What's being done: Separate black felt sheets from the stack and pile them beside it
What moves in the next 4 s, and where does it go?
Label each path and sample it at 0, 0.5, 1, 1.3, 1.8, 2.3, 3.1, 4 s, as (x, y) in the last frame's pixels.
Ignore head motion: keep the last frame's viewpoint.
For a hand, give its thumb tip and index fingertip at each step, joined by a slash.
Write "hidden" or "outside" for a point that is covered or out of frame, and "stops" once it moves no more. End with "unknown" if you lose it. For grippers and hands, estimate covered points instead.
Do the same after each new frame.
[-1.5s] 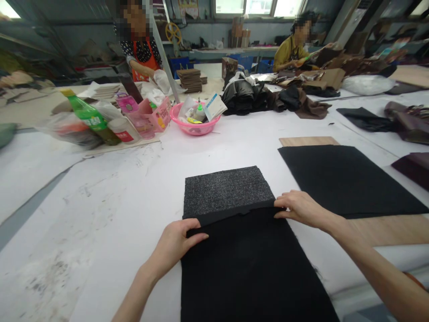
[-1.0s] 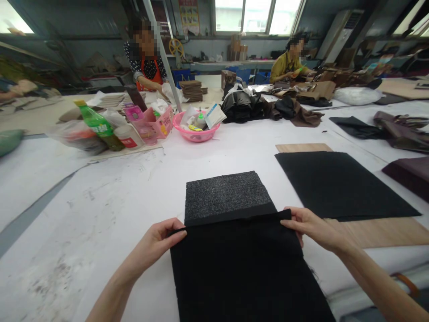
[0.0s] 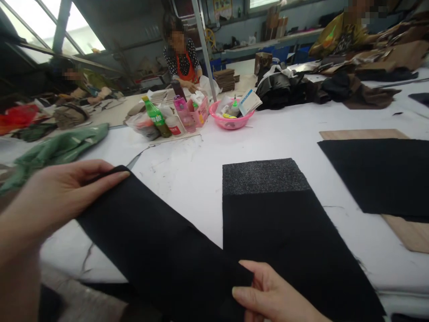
black felt sheet: (164, 259) (205, 256) (202, 254) (203, 253) (202, 251) (202, 249) (208, 253) (207, 258)
left hand: (141, 180)/(136, 180) (205, 193)/(202, 197) (201, 190)/(199, 194) (202, 190)/(199, 193) (201, 190)/(199, 193) (199, 189)/(199, 189) (219, 222)/(224, 211) (219, 228)/(235, 214)
right hand: (233, 291)/(228, 268) (267, 268)/(274, 274) (267, 254)/(275, 266) (266, 253)/(277, 267) (252, 239)/(249, 233) (252, 239)/(244, 237) (248, 240)/(242, 226) (254, 241)/(242, 228)

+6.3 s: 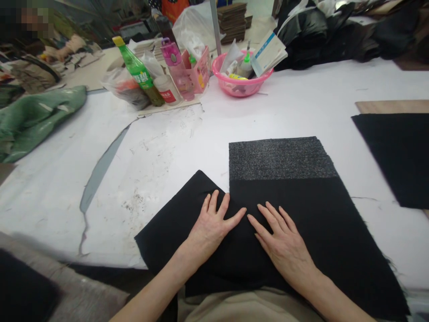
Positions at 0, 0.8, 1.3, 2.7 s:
black felt sheet: (211, 253) (213, 255) (209, 252) (194, 270)
left hand: (225, 219)/(245, 208) (219, 212)/(236, 199) (215, 211)/(227, 198) (202, 211)/(195, 221)
right hand: (258, 231)/(249, 218) (275, 238)/(267, 233) (247, 216)/(251, 220) (239, 222)/(245, 232)

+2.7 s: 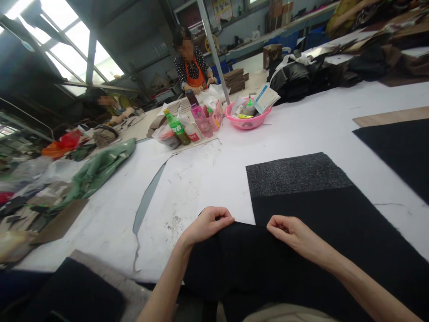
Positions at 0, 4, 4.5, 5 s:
black felt sheet: (235, 268) (206, 210) (210, 207) (211, 205)
left hand: (234, 219)/(229, 228) (176, 201)/(174, 202) (183, 191)/(181, 191) (183, 192)/(178, 191)

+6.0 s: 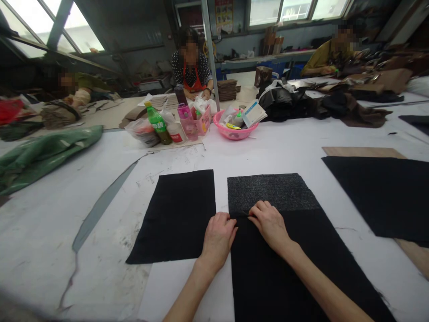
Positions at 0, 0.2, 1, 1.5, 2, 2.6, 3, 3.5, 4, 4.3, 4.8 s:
black felt sheet: (298, 267) (294, 266) (295, 270) (297, 265) (296, 264) (296, 263) (295, 260) (296, 263) (299, 268) (301, 273) (305, 280)
left hand: (234, 227)/(237, 225) (235, 223)/(238, 219) (239, 220)/(241, 220) (231, 221)/(234, 224) (230, 222)/(234, 225) (230, 222)/(234, 226) (230, 223)/(234, 226) (228, 224)/(234, 225) (233, 222)/(237, 219) (234, 218)/(239, 215) (242, 227)/(236, 210)
right hand: (251, 215)/(252, 218) (252, 217)/(251, 219) (268, 220)/(269, 214) (263, 218)/(263, 206) (292, 215)/(301, 214) (260, 219)/(265, 211) (256, 224)/(250, 197) (285, 216)/(283, 202) (325, 222)/(323, 219) (323, 235)/(326, 225) (339, 249)/(346, 251)

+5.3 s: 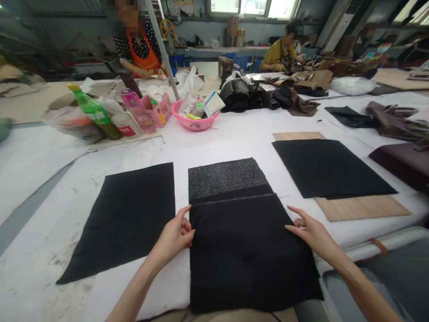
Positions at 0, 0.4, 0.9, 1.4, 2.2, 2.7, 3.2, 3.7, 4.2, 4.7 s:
black felt sheet: (248, 253) (240, 247) (247, 249) (243, 241) (242, 240) (242, 239) (242, 237) stops
left hand: (197, 230)/(193, 207) (193, 230)/(191, 208) (191, 235)/(193, 208) (188, 223)/(193, 209) (191, 213)/(193, 214) (190, 214)/(193, 216) (192, 209)/(195, 211) (190, 212)/(194, 214) stops
right hand: (288, 223)/(288, 206) (319, 208)/(319, 203) (233, 211)/(228, 209) (211, 209)/(211, 206) (214, 210)/(215, 202) (208, 210)/(208, 208) (208, 206)/(205, 208) stops

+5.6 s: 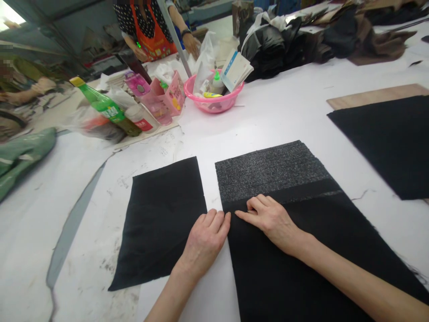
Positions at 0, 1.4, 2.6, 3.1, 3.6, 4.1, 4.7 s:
black felt sheet: (310, 264) (313, 263) (312, 268) (318, 268) (314, 265) (313, 263) (316, 265)
left hand: (223, 223)/(230, 215) (236, 225)/(242, 211) (246, 224)/(257, 207) (255, 223)/(260, 206) (259, 223)/(264, 205) (262, 222)/(268, 204) (268, 222)/(276, 204)
right hand: (246, 216)/(236, 213) (257, 211)/(251, 212) (274, 209)/(263, 207) (276, 207)/(267, 208) (286, 205)/(275, 205) (285, 205)/(274, 205) (301, 201)/(287, 202)

